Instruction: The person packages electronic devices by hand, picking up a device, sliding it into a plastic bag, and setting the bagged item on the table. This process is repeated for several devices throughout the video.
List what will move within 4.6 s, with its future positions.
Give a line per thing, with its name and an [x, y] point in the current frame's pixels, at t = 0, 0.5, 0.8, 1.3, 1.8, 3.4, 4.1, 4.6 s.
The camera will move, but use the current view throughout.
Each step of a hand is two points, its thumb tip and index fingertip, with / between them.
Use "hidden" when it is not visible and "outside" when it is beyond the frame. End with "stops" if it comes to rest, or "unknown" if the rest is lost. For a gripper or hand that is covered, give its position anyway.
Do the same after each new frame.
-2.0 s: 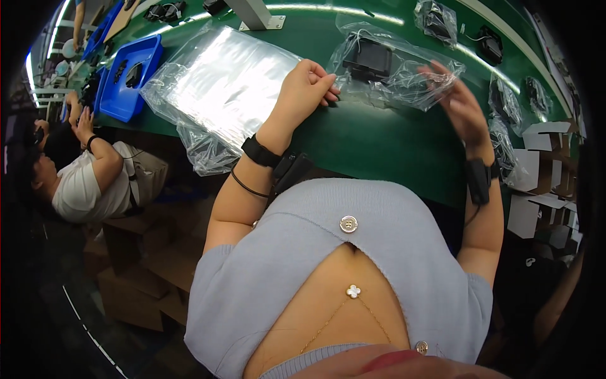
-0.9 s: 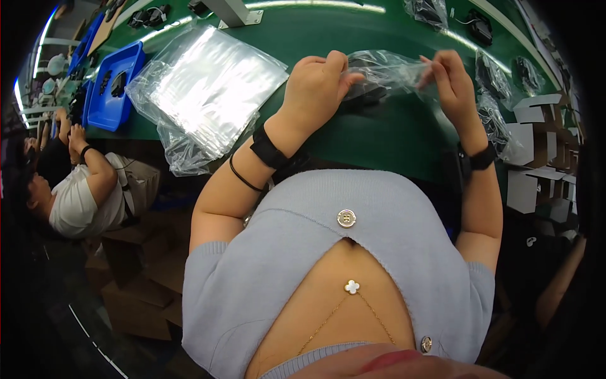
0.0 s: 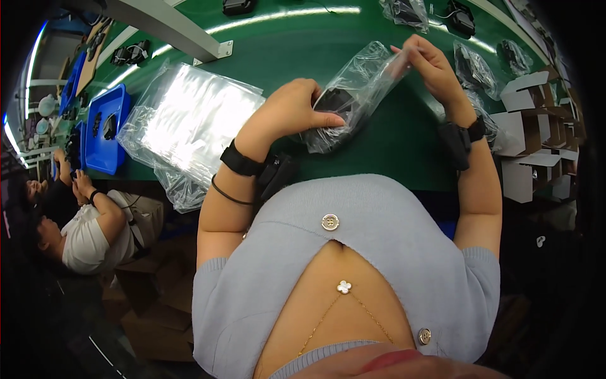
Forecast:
black device in clear plastic bag: [337, 112] [348, 97] [324, 49] outside stops
black device with bracket and white cable: [460, 18] [460, 18] [460, 18] [460, 18] [453, 3] outside [306, 68] [288, 72]
clear plastic bag: hidden hidden hidden hidden hidden [175, 136] [191, 132] [197, 124]
left hand: [337, 124]/[318, 96] [353, 113]/[340, 70] [326, 60]/[310, 39] [242, 102]/[233, 84] [234, 124]/[214, 99] [207, 129]/[203, 132] [216, 113]/[213, 112] [230, 120]/[229, 119]
right hand: [410, 54]/[407, 62] [344, 70]/[339, 68] [336, 41]/[335, 28] outside outside outside [291, 52]/[271, 66] [278, 53]/[254, 69]

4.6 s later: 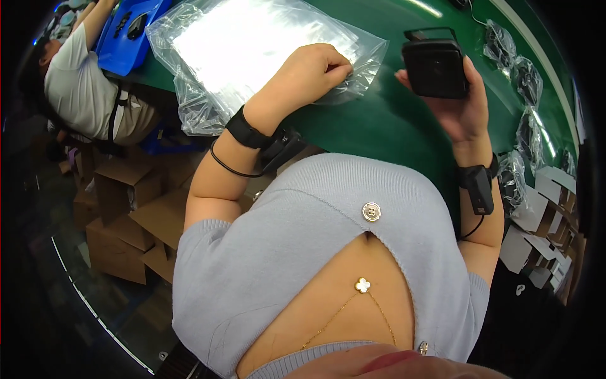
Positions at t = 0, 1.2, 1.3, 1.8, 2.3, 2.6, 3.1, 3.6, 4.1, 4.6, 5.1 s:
black device with bracket and white cable: [435, 66] [388, 75] [406, 72] [406, 54] [437, 46] [427, 50] [414, 73] [399, 97] [402, 95] [408, 88] [427, 105]
clear plastic bag: [298, 52] [351, 44] [369, 38] [422, 58] [451, 66] [437, 61] [441, 108] [420, 115] [418, 108] [432, 96] [439, 111]
left hand: [348, 71]/[344, 69] [375, 102]/[385, 104] [379, 108]/[391, 112] [443, 146]/[460, 148] [394, 30]/[380, 29] [363, 53]/[353, 63] [356, 83]/[344, 77] [375, 111]/[381, 104] [391, 100]/[389, 90] [406, 92]/[404, 73] [414, 123]/[419, 82]
right hand: [464, 56]/[419, 43] [398, 70]/[391, 45] [409, 63]/[388, 48] [396, 68]/[406, 26] [423, 66]/[450, 30] [447, 78]/[465, 44] [485, 175]/[509, 148] [437, 153]/[442, 138] [431, 136]/[429, 129] [466, 108]/[463, 112] [460, 79]/[466, 83]

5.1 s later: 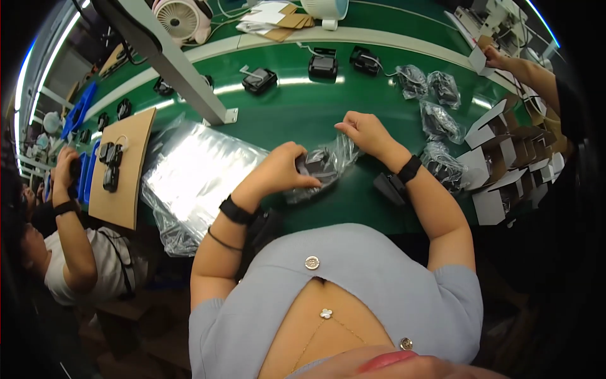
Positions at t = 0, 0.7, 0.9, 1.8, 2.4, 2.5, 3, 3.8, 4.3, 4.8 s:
black device with bracket and white cable: [316, 167] [296, 125] [380, 45] [394, 58] hidden hidden hidden hidden hidden hidden
clear plastic bag: [324, 165] [297, 127] [380, 43] [394, 58] hidden hidden hidden hidden hidden hidden
black device with bracket and white cable: [365, 61] [365, 61] [365, 61] [361, 65] [381, 56] [381, 56] [356, 135] [302, 163] [328, 169] [329, 164]
clear plastic bag: hidden hidden hidden hidden [198, 189] [201, 186] [217, 176] [215, 150] [247, 166] [276, 158]
left hand: [316, 185]/[307, 155] [290, 152]/[277, 133] [257, 171]/[242, 151] [230, 187]/[222, 176] [234, 180]/[227, 181] [240, 176]/[233, 178] [261, 171]/[256, 169] [264, 137]/[261, 135] [311, 164]/[305, 158] [323, 136]/[323, 128]
right hand: [336, 130]/[346, 129] [307, 128]/[299, 120] [381, 37]/[377, 51] [354, 52]/[353, 48] [361, 45]/[364, 44] [367, 46]/[356, 47] [344, 115]/[315, 117] [294, 175]/[277, 149] [320, 150]/[302, 141] [340, 135]/[318, 124]

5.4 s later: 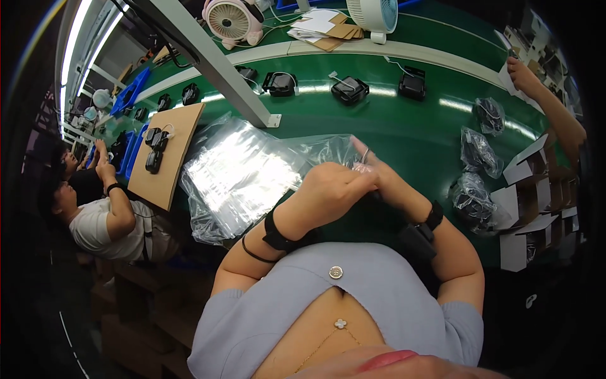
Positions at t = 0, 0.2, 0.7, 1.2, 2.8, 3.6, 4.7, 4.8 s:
black device with bracket and white cable: [369, 185] [370, 171] [356, 166] [360, 171] [362, 148] [364, 182] stops
clear plastic bag: [317, 161] [327, 147] [353, 155] [370, 172] [376, 153] [383, 182] stops
left hand: [365, 185]/[375, 182] [340, 176]/[346, 166] [357, 170]/[362, 162] [388, 210]/[394, 203] [330, 166]/[323, 152] [363, 219]/[379, 171] [361, 181]/[353, 166] [361, 179]/[356, 157]
right hand: [360, 169]/[347, 159] [370, 152]/[348, 147] [345, 162]/[342, 138] [355, 175]/[354, 165] [368, 170]/[369, 136] [394, 220]/[394, 198] [416, 167]/[411, 173] [416, 162]/[413, 169]

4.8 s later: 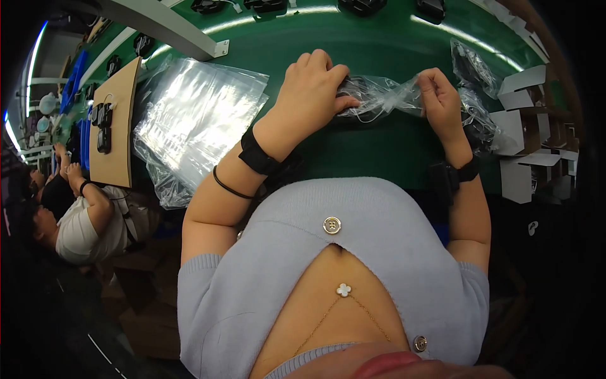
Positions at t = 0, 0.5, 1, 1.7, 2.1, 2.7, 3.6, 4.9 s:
black device with bracket and white cable: [348, 98] [370, 88] outside outside stops
clear plastic bag: [374, 98] [377, 91] outside outside stops
black device with bracket and white cable: [430, 9] [430, 9] [430, 9] [439, 5] [399, 4] [356, 51] [330, 45] [302, 87]
clear plastic bag: hidden hidden hidden hidden hidden hidden [182, 128] [196, 133]
left hand: [349, 99]/[339, 70] [375, 112]/[369, 62] [327, 56]/[315, 35] [245, 130]/[238, 113] [228, 133]/[215, 115] [230, 128]/[219, 111] [209, 144]/[204, 135] [259, 117]/[249, 119]
right hand: [421, 76]/[417, 85] [363, 49]/[359, 52] outside outside [392, 9]/outside [326, 86]/[342, 85] [332, 60]/[325, 40] [304, 76]/[282, 62]

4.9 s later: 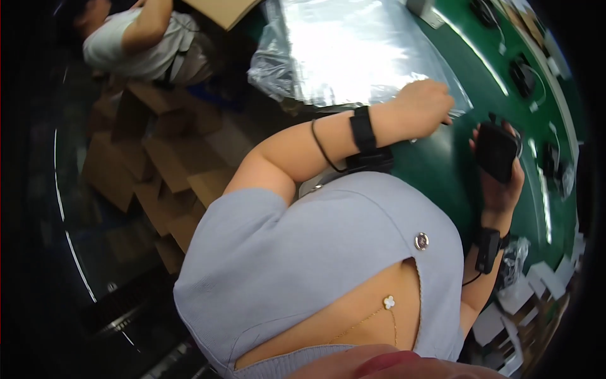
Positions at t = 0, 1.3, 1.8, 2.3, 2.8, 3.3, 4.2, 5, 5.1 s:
black device with bracket and white cable: [496, 150] [520, 154] [512, 151] [502, 136] [524, 162] [536, 184] [512, 141] [492, 120] [486, 120]
clear plastic bag: [383, 62] [426, 102] [433, 96] [453, 80] [520, 98] [544, 131] [504, 120] [488, 143] [485, 144]
left hand: [446, 119]/[437, 110] [463, 124]/[461, 117] [461, 126]/[459, 121] [476, 107]/[475, 104] [501, 168]/[506, 171] [499, 179]/[509, 187] [502, 185]/[511, 192] [473, 205]/[479, 207] [469, 202]/[478, 200]
right hand: [517, 161]/[500, 119] [529, 166]/[522, 128] [519, 160]/[506, 120] [491, 150]/[490, 111] [486, 155]/[514, 129] [527, 179]/[523, 144] [489, 132]/[508, 117] [473, 114]/[498, 102] [471, 122]/[493, 105]

